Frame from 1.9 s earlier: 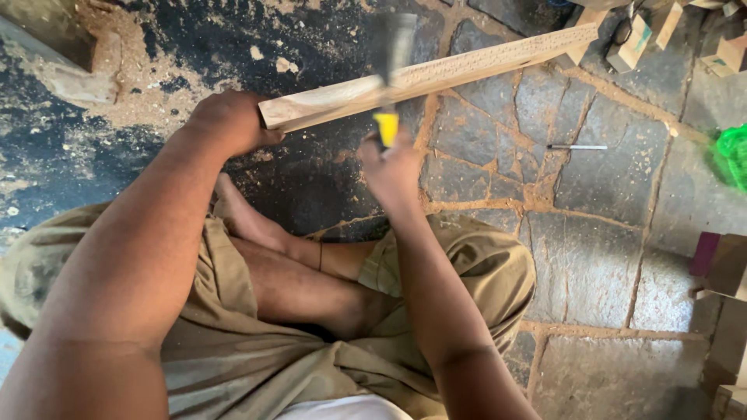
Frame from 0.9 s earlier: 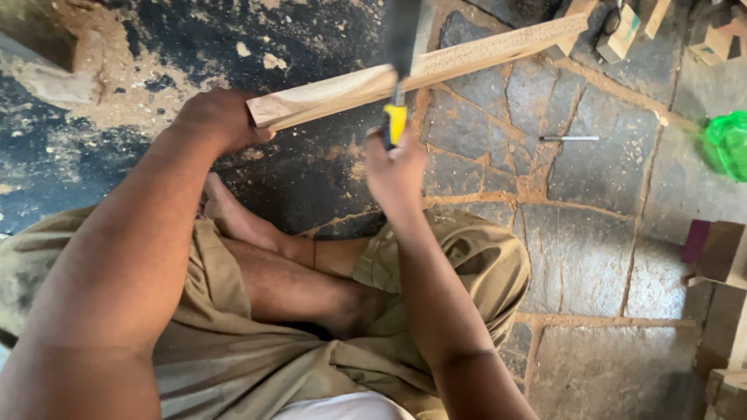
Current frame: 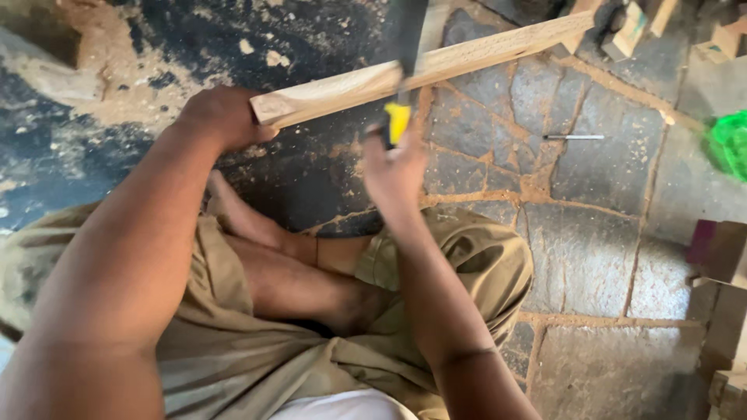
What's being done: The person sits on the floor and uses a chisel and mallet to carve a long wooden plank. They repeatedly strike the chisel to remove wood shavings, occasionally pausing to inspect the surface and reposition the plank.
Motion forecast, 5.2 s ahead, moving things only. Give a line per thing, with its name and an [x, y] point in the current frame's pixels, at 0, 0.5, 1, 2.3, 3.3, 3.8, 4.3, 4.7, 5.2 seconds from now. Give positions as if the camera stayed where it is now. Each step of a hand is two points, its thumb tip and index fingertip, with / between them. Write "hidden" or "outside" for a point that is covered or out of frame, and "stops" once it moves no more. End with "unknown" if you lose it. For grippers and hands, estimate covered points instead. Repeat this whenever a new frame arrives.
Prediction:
knotty wooden plank: [426, 68] [423, 68] [418, 68] [417, 67] [370, 73] [372, 75] stops
chisel with yellow and black handle: [403, 93] [450, 89] [459, 95] [429, 91] [393, 100] [429, 106] [451, 114] [452, 106] [415, 110]
left hand: [272, 135]/[264, 108] [275, 135]/[264, 108] [271, 134]/[263, 109] [286, 128]/[257, 107] [240, 64]/[223, 69] [236, 68]/[221, 76] stops
right hand: [375, 136]/[381, 132] [404, 120]/[413, 116] [404, 118]/[416, 115] [395, 124]/[403, 123] [359, 138]/[363, 123] [374, 139]/[383, 128] [380, 136]/[388, 130] [389, 133]/[402, 122] [365, 133]/[376, 124]

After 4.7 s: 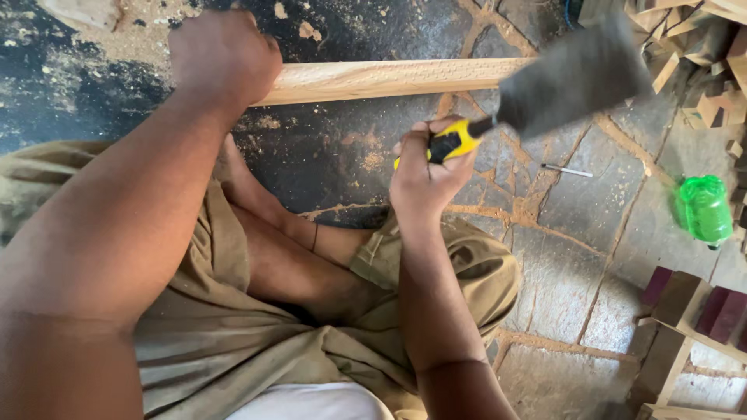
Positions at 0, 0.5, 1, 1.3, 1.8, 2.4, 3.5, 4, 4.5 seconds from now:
knotty wooden plank: [406, 77] [405, 78] [400, 79] [406, 75] [408, 74] [410, 72] [414, 61] [421, 59] [421, 63]
chisel with yellow and black handle: [481, 126] [444, 121] [406, 115] [457, 105] [453, 121] [349, 100] [467, 84] [495, 115] [469, 119]
left hand: [260, 38]/[240, 34] [264, 39]/[244, 39] [264, 38]/[243, 39] [265, 36]/[250, 36] [266, 39]/[249, 39] [268, 37]/[247, 33] [262, 29]/[249, 31] [264, 27]/[248, 41] [270, 31]/[254, 31]
right hand: [411, 138]/[428, 130] [388, 132]/[402, 126] [366, 132]/[379, 116] [394, 127]/[409, 123] [383, 124]/[401, 121] [350, 133]/[361, 122] [406, 114]/[423, 111] [419, 117]/[439, 115] [411, 120]/[429, 116]

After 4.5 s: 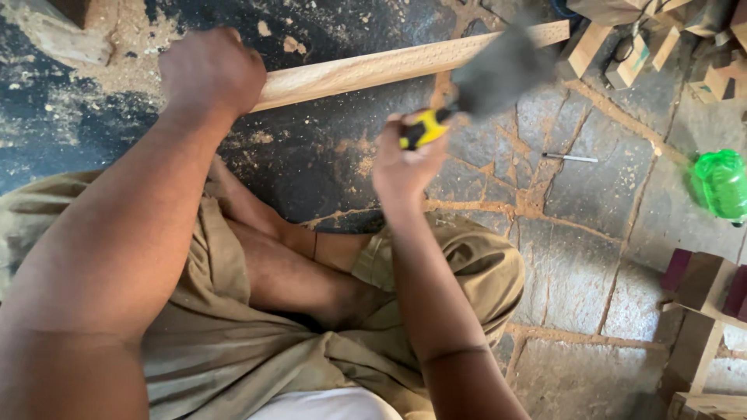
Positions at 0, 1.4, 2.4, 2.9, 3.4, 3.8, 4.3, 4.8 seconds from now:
knotty wooden plank: [394, 65] [322, 81] [370, 130] [418, 135] [396, 133] [405, 131] [381, 129] [372, 133]
chisel with yellow and black handle: [444, 114] [497, 207] [465, 178] [377, 110] [342, 103] [345, 99] [427, 115] [501, 126]
left hand: [245, 52]/[232, 53] [183, 110]/[137, 81] [213, 145]/[195, 87] [249, 141]/[240, 118] [251, 143]/[242, 120] [249, 142]/[236, 127] [240, 138]/[226, 124] [221, 148]/[205, 126]
right hand: [388, 121]/[405, 115] [482, 221]/[492, 199] [451, 164]/[460, 148] [350, 86]/[350, 89] [278, 106]/[287, 71] [292, 112]/[291, 91] [378, 117]/[381, 98] [448, 124]/[451, 108]

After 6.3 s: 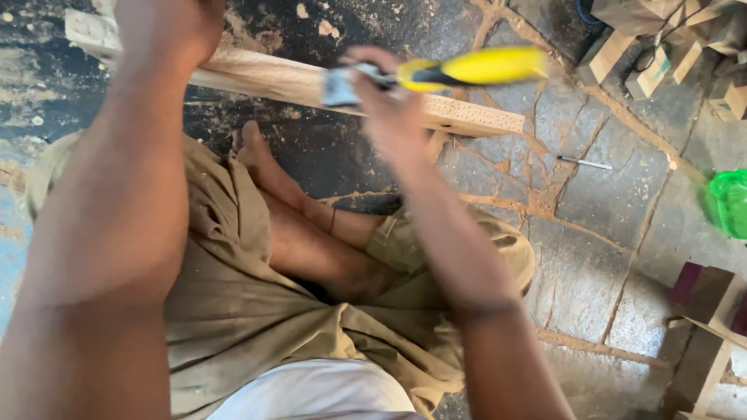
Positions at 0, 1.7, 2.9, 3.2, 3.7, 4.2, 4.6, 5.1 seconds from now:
knotty wooden plank: [298, 82] hidden [383, 83] [362, 154] hidden hidden hidden hidden
chisel with yellow and black handle: [409, 76] [610, 116] [525, 253] stops
right hand: [351, 78]/[351, 55] [529, 114]/[536, 100] [571, 155]/[593, 126] [628, 236]/[652, 165] [194, 184]/[176, 112] [452, 280]/[430, 259] [505, 346]/[528, 340] [481, 288]/[479, 303]

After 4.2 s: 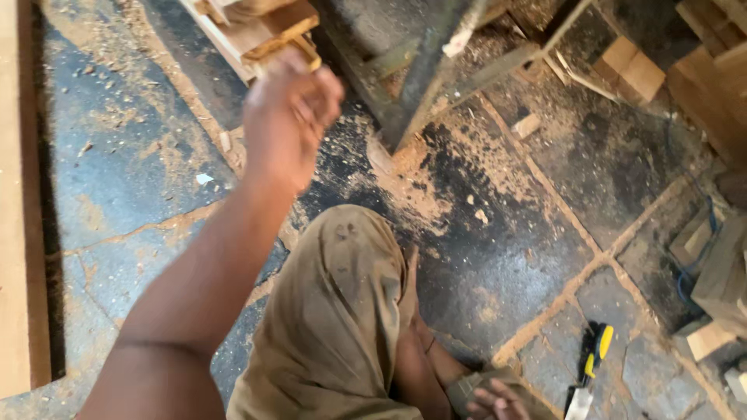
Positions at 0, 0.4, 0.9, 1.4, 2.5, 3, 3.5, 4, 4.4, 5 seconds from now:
chisel with yellow and black handle: [588, 369] [588, 369] [588, 369] [588, 369] [588, 369] [588, 369] [588, 369] [588, 369] [588, 369] [671, 357]
wooden plank with dark grain streaks: hidden hidden outside outside outside [509, 220] [414, 188] [432, 191] [449, 194] [429, 190]
left hand: [307, 86]/[307, 82] [471, 269]/[477, 257] [407, 256]/[404, 242] [417, 258]/[415, 245] [506, 285]/[495, 279] [457, 203]/[465, 129] [389, 199]/[378, 154] unknown
right hand: [509, 409]/[491, 380] outside outside outside outside [524, 259]/[563, 234] [436, 212]/[464, 165] [664, 328]/[660, 332] [659, 347]/[620, 349] [616, 325]/[586, 326]

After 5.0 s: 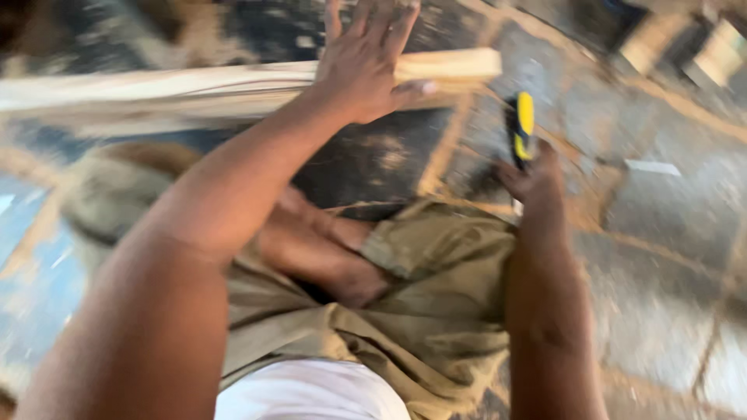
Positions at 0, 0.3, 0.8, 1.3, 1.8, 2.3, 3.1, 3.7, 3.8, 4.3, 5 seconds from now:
chisel with yellow and black handle: [522, 149] [519, 165] [478, 171] [455, 114] [446, 108] [490, 121] [471, 115] [478, 141] [443, 128] [467, 114] [475, 131]
wooden plank with dark grain streaks: [233, 91] [251, 97] [245, 105] [252, 99] [240, 102] stops
left hand: [430, 88]/[415, 7] [141, 69]/[91, 3] [233, 70]/[213, 21] [326, 112]/[300, 89] [323, 61]/[297, 80] [312, 69]/[292, 85] [312, 72]/[294, 85] stops
right hand: [545, 140]/[522, 156] [547, 147]/[533, 165] [496, 145]/[486, 138] [431, 144]/[430, 137] [418, 131]/[425, 132] [445, 135]/[452, 137] [440, 138]/[441, 143] [441, 146]/[453, 147] [423, 151]/[436, 149] [442, 140]/[453, 140] [436, 151]/[453, 145]

